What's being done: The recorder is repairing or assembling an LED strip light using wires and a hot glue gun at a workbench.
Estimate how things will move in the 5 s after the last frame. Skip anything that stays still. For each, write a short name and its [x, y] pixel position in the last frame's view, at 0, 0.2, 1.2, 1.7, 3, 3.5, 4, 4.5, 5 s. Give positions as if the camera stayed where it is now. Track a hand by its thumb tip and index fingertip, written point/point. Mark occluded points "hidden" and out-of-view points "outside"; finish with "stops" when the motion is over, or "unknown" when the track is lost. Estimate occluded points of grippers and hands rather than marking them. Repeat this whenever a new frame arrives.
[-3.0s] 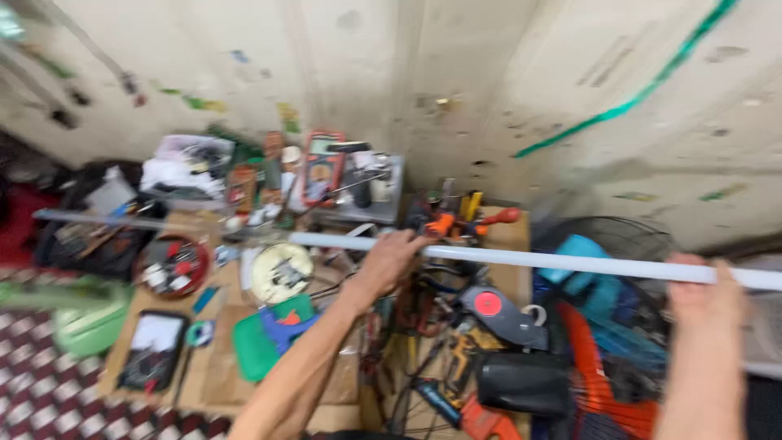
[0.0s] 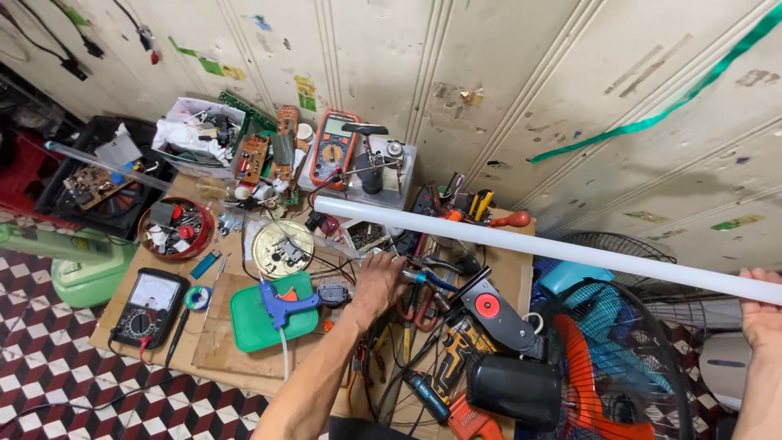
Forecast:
white LED tube light: [562, 251] [544, 224] [432, 267] [245, 359] outside outside outside outside outside
clear tube with blue end caps: [232, 208] [233, 205] [217, 235] stops
left hand: [402, 287]/[403, 257] [395, 281]/[380, 247] [241, 278]/[259, 273] unknown
right hand: outside/[779, 271] [779, 247]/[763, 236] [489, 272]/[493, 260] [529, 299]/[515, 287] [208, 387]/[203, 379] outside outside outside outside

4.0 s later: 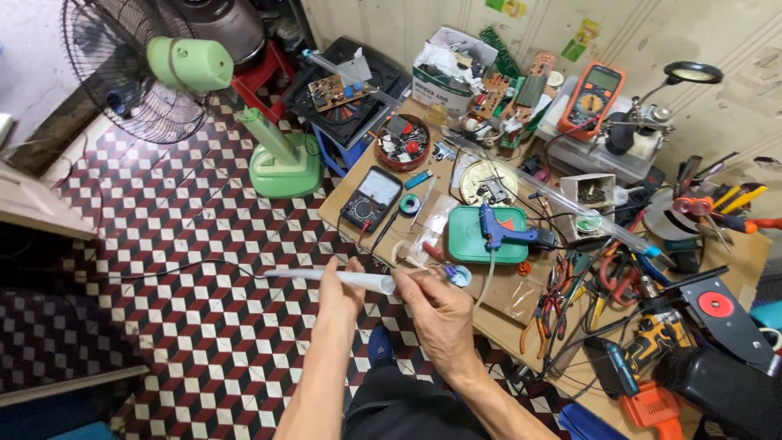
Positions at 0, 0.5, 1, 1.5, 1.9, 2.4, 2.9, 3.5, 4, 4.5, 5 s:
white LED tube light: [320, 276] [314, 276] [306, 278] [305, 275] [302, 270] [312, 265] [254, 240] [267, 243] [284, 247] [286, 241] [191, 183]
left hand: [330, 258]/[342, 262] [307, 260]/[327, 262] [301, 255]/[319, 256] [301, 256]/[318, 256] [298, 256]/[311, 256] [310, 252]/[325, 255] [273, 234]/[285, 222] [275, 242]/[297, 224] [286, 245]/[310, 227] [298, 246]/[320, 228] [284, 221]/[277, 214]
right hand: [404, 278]/[399, 275] [348, 308]/[345, 294] [326, 320]/[334, 316] [331, 328]/[331, 314] [342, 342]/[335, 323] [348, 335]/[350, 312] [428, 289]/[415, 278] [417, 299]/[409, 289] [405, 300]/[396, 281] [408, 304]/[399, 288] [460, 324]/[464, 304]

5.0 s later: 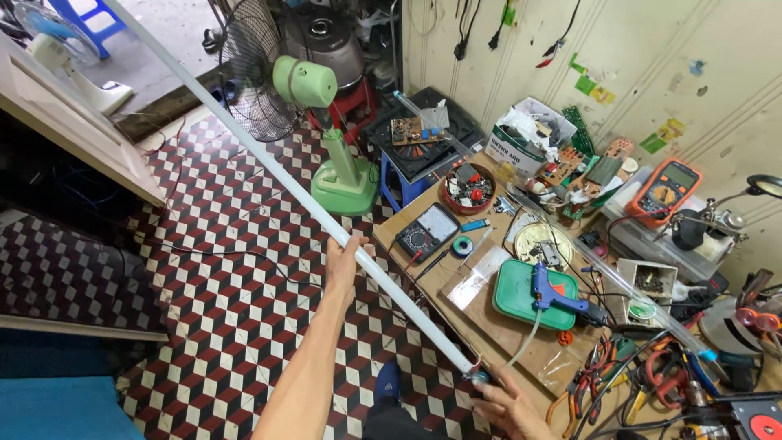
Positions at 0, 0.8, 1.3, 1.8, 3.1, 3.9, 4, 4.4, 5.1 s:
white LED tube light: [287, 181] [514, 197] [471, 289] [423, 288] [463, 322] [458, 338] [458, 338] [452, 324] [449, 334]
right hand: [488, 386]/[493, 367] [519, 200]/[512, 186] [475, 289]/[475, 290] [519, 279]/[512, 276] [584, 306]/[571, 296] [588, 302]/[575, 294] [588, 301]/[576, 293] [580, 300]/[564, 299] [588, 308]/[579, 308]

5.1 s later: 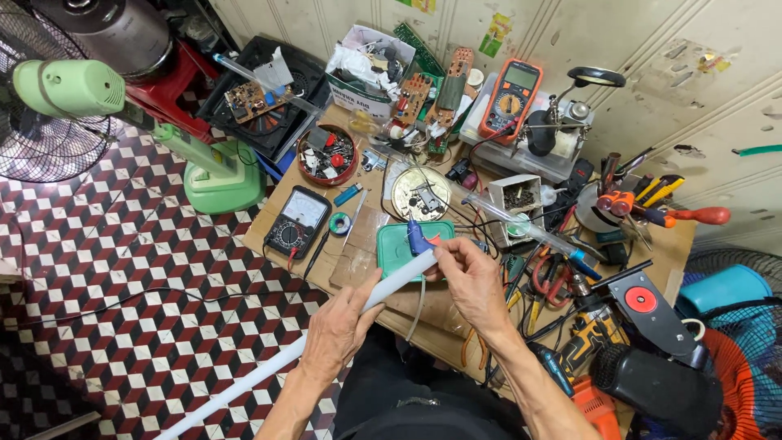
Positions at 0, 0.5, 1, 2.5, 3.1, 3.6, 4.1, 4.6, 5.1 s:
white LED tube light: [301, 347] [312, 350] [316, 352] [335, 332] [334, 338] [301, 358] [298, 362] [297, 348] [295, 355]
left hand: [380, 311]/[377, 269] [385, 310]/[385, 273] [381, 312]/[383, 277] [368, 319]/[374, 288] [368, 322]/[372, 289] [369, 317]/[367, 278] [366, 318]/[366, 280] [361, 318]/[365, 279] [365, 311]/[365, 275]
right hand: [439, 252]/[433, 253] [454, 241]/[447, 245] [456, 239]/[443, 239] [419, 279]/[411, 266] [416, 283]/[415, 262] [434, 274]/[436, 252] [441, 263]/[435, 248] [445, 253]/[435, 251] [448, 236]/[441, 236]

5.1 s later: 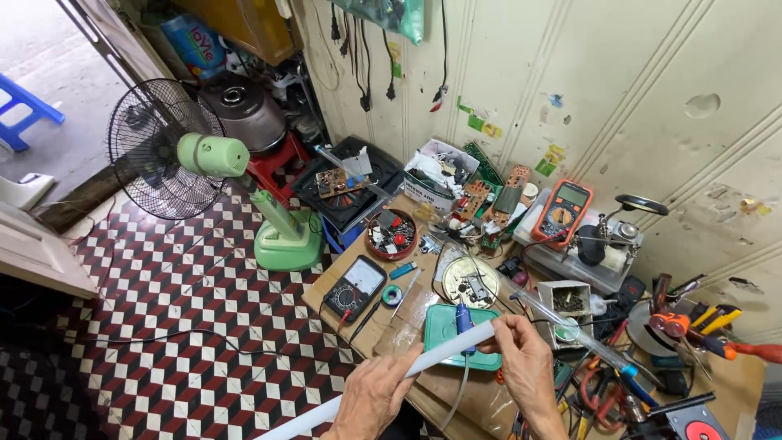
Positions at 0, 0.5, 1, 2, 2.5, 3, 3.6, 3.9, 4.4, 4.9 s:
white LED tube light: [340, 407] [339, 412] [340, 414] [356, 410] [354, 412] [360, 409] [357, 407] stops
left hand: [411, 379]/[418, 342] [415, 382]/[419, 346] [416, 381]/[417, 352] [421, 384]/[423, 353] [418, 391]/[423, 357] stops
right hand: [498, 323]/[490, 324] [502, 321]/[492, 321] [503, 325]/[490, 329] [504, 335]/[492, 334] [499, 340]/[489, 339] [497, 344]/[488, 341] [498, 344]/[489, 342] [502, 342]/[490, 341] stops

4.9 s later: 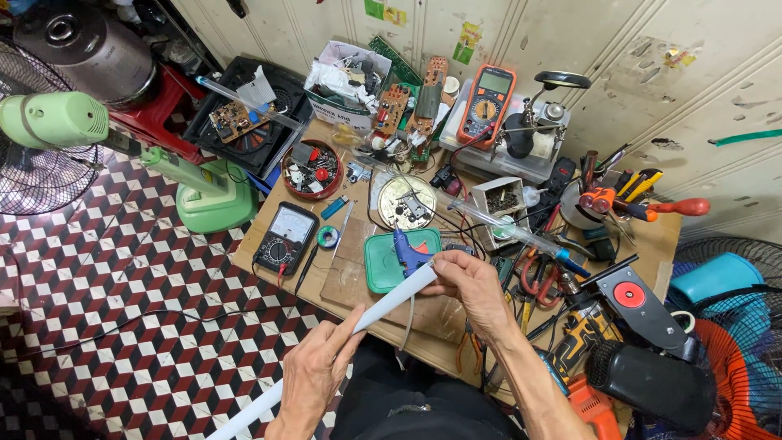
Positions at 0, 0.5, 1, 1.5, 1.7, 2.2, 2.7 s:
white LED tube light: [293, 378] [297, 380] [300, 384] [301, 376] [278, 391] [112, 361] outside
left hand: [359, 337]/[358, 303] [361, 338]/[362, 304] [363, 334]/[361, 304] [355, 333]/[347, 304] [333, 333]/[322, 304] [119, 326]/[92, 305] outside
right hand: [439, 260]/[427, 264] [439, 265]/[431, 262] [443, 258]/[433, 255] [429, 243]/[423, 242] [414, 243]/[400, 234] [332, 348]/[331, 331] outside/[266, 407]

